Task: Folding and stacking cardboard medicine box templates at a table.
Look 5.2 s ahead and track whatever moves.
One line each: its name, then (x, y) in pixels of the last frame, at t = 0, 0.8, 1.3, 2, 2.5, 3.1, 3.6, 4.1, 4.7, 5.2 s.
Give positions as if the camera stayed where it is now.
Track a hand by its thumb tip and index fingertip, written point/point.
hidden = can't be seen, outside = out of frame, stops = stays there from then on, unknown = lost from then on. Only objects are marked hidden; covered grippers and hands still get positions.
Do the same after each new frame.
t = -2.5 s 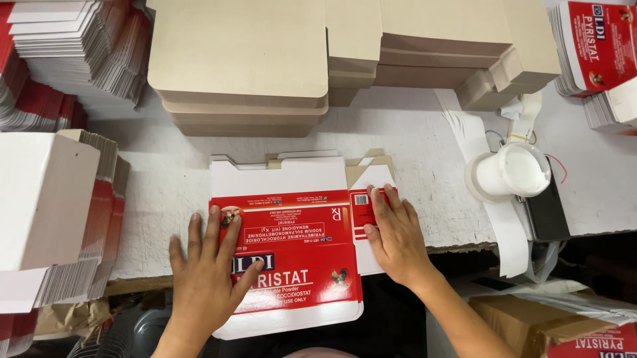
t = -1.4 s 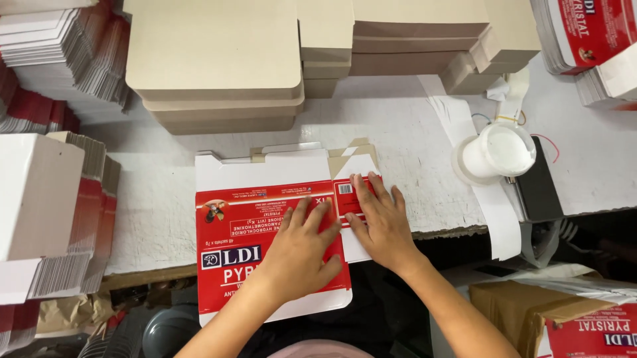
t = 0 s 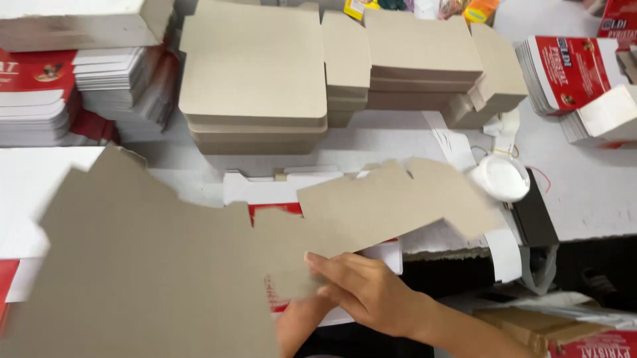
red and white Pyristat box template with brown back: (249, 254) (236, 242) (315, 251) (314, 250) (314, 251) (316, 249) (318, 249) (304, 252) stops
left hand: (353, 263)/(349, 241) (293, 252)/(289, 228) (282, 256)/(270, 220) (287, 262)/(265, 222) (287, 262)/(265, 223) (287, 262)/(266, 222) (286, 263)/(265, 224) (286, 264)/(264, 224) (319, 255)/(297, 218) (363, 256)/(347, 214)
right hand: (339, 271)/(324, 242) (344, 234)/(355, 196) (379, 214)/(385, 176) (377, 222)/(364, 210) (377, 223)/(359, 212) (384, 257)/(363, 243) (450, 230)/(446, 198) (373, 245)/(382, 209) stops

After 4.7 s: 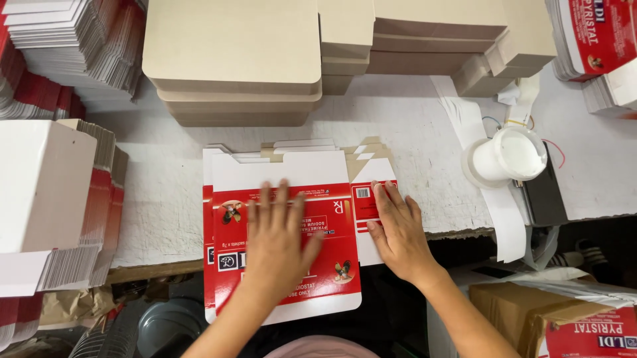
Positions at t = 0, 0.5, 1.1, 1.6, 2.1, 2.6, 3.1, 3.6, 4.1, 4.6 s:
red and white Pyristat box template with brown back: (318, 25) (318, 25) (318, 25) (318, 25) (318, 25) outside (226, 227) (227, 227) (299, 225) (307, 228)
left hand: (313, 235)/(288, 195) (360, 237)/(345, 191) (268, 245)/(241, 200) (300, 234)/(282, 193) (362, 240)/(355, 200) (361, 242)/(354, 203) (358, 237)/(347, 224) (321, 236)/(317, 218) (247, 233)/(233, 190) (271, 236)/(248, 196)
right hand: (369, 222)/(379, 185) (371, 220)/(382, 183) (370, 221)/(382, 182) (370, 221)/(381, 182) (365, 131)/(382, 66) (365, 9)/outside (354, 226)/(333, 201) (350, 212)/(360, 174) (365, 200)/(387, 157) (359, 209)/(387, 159)

